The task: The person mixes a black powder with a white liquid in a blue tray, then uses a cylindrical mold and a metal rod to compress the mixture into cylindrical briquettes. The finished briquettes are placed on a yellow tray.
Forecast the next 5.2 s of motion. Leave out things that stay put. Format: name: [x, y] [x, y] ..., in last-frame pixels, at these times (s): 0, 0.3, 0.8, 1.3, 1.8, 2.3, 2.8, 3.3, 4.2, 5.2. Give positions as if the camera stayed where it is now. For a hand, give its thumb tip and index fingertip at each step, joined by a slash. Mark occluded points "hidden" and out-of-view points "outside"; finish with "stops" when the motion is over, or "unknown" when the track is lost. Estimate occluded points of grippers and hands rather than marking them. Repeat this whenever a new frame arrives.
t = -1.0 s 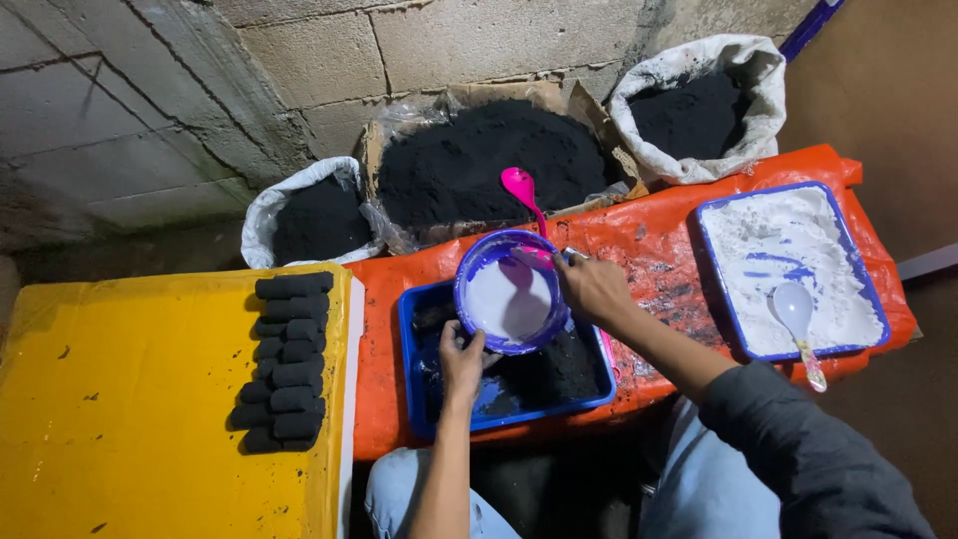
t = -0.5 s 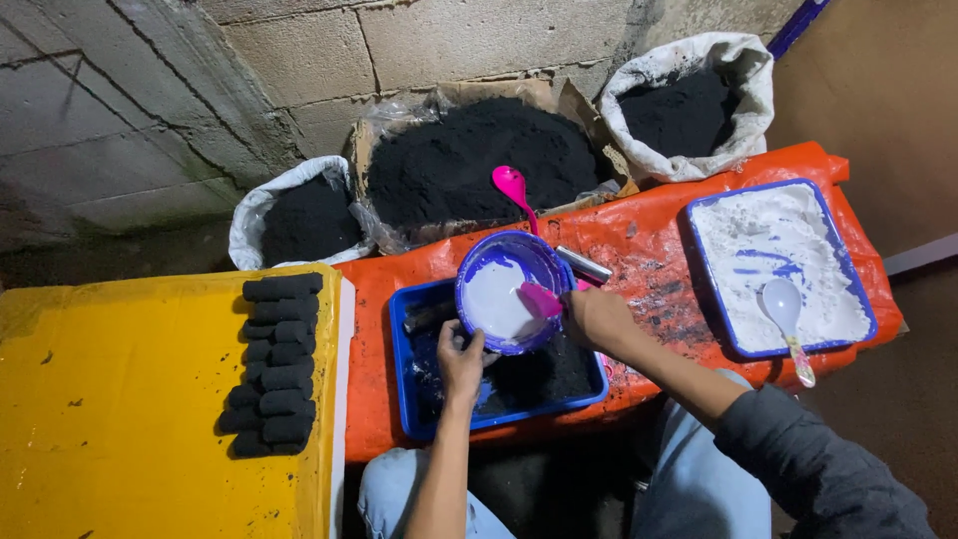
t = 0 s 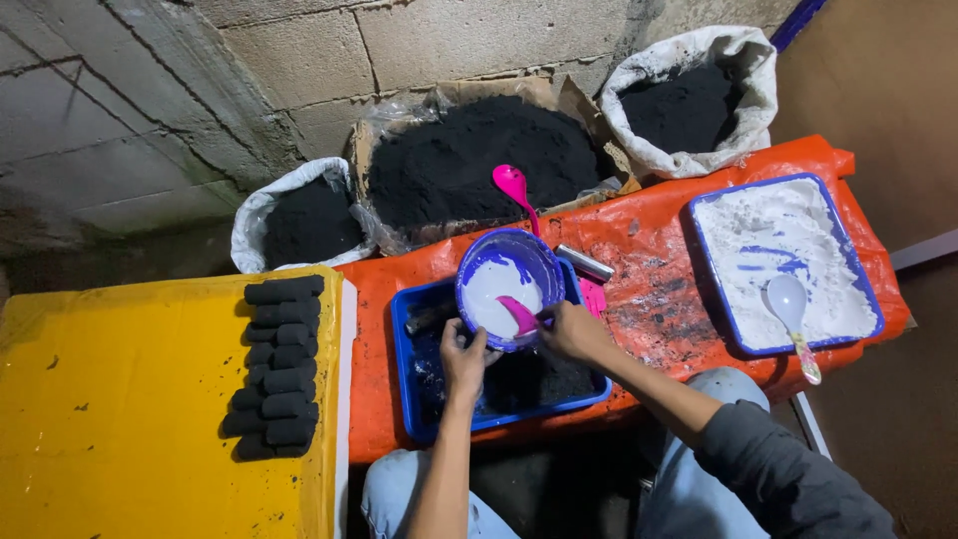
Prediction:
purple plastic bowl: [509, 289] [509, 284] [508, 289] [503, 290] [511, 294] [511, 297] [513, 296] [512, 299] [504, 294] [487, 291]
pink plastic spoon: [524, 316] [509, 305] [520, 272] [545, 270] [558, 281] [560, 285] [562, 283] [562, 284] [559, 283] [522, 287]
left hand: [486, 326]/[475, 321] [483, 323]/[472, 318] [480, 327]/[468, 320] [474, 328]/[462, 323] [476, 332]/[463, 325] [477, 334]/[460, 327] [478, 334]/[464, 330] [476, 334]/[462, 330] [473, 331]/[460, 327] [459, 324]/[439, 320]
right hand: [536, 331]/[535, 327] [516, 315]/[516, 310] [527, 287]/[529, 279] [569, 298]/[562, 272] [575, 307]/[573, 287] [578, 305]/[573, 286] [579, 308]/[577, 289] [579, 308]/[578, 289] [577, 306]/[575, 289] [574, 296]/[573, 282]

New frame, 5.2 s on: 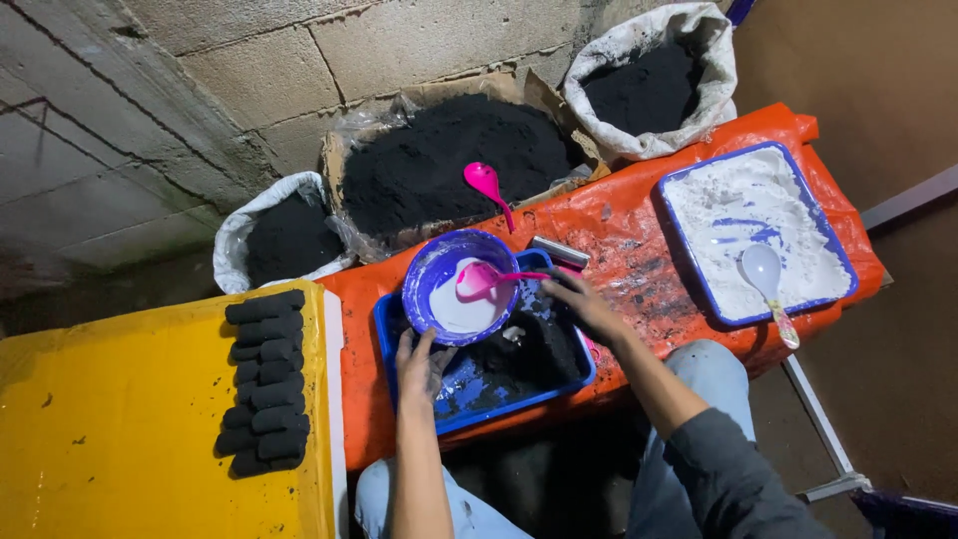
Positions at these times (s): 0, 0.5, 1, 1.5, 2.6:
purple plastic bowl: [461, 286] [465, 285] [576, 278] [636, 297] [630, 293]
pink plastic spoon: [494, 279] [490, 278] [601, 278] [656, 294] [647, 290]
left hand: [436, 321]/[417, 320] [440, 318]/[423, 317] [542, 307]/[525, 300] [620, 331]/[596, 327] [450, 337]/[461, 315]
right hand: [542, 282]/[542, 269] [516, 336]/[522, 309] [662, 310]/[663, 290] [680, 302]/[701, 293] [484, 359]/[484, 311]

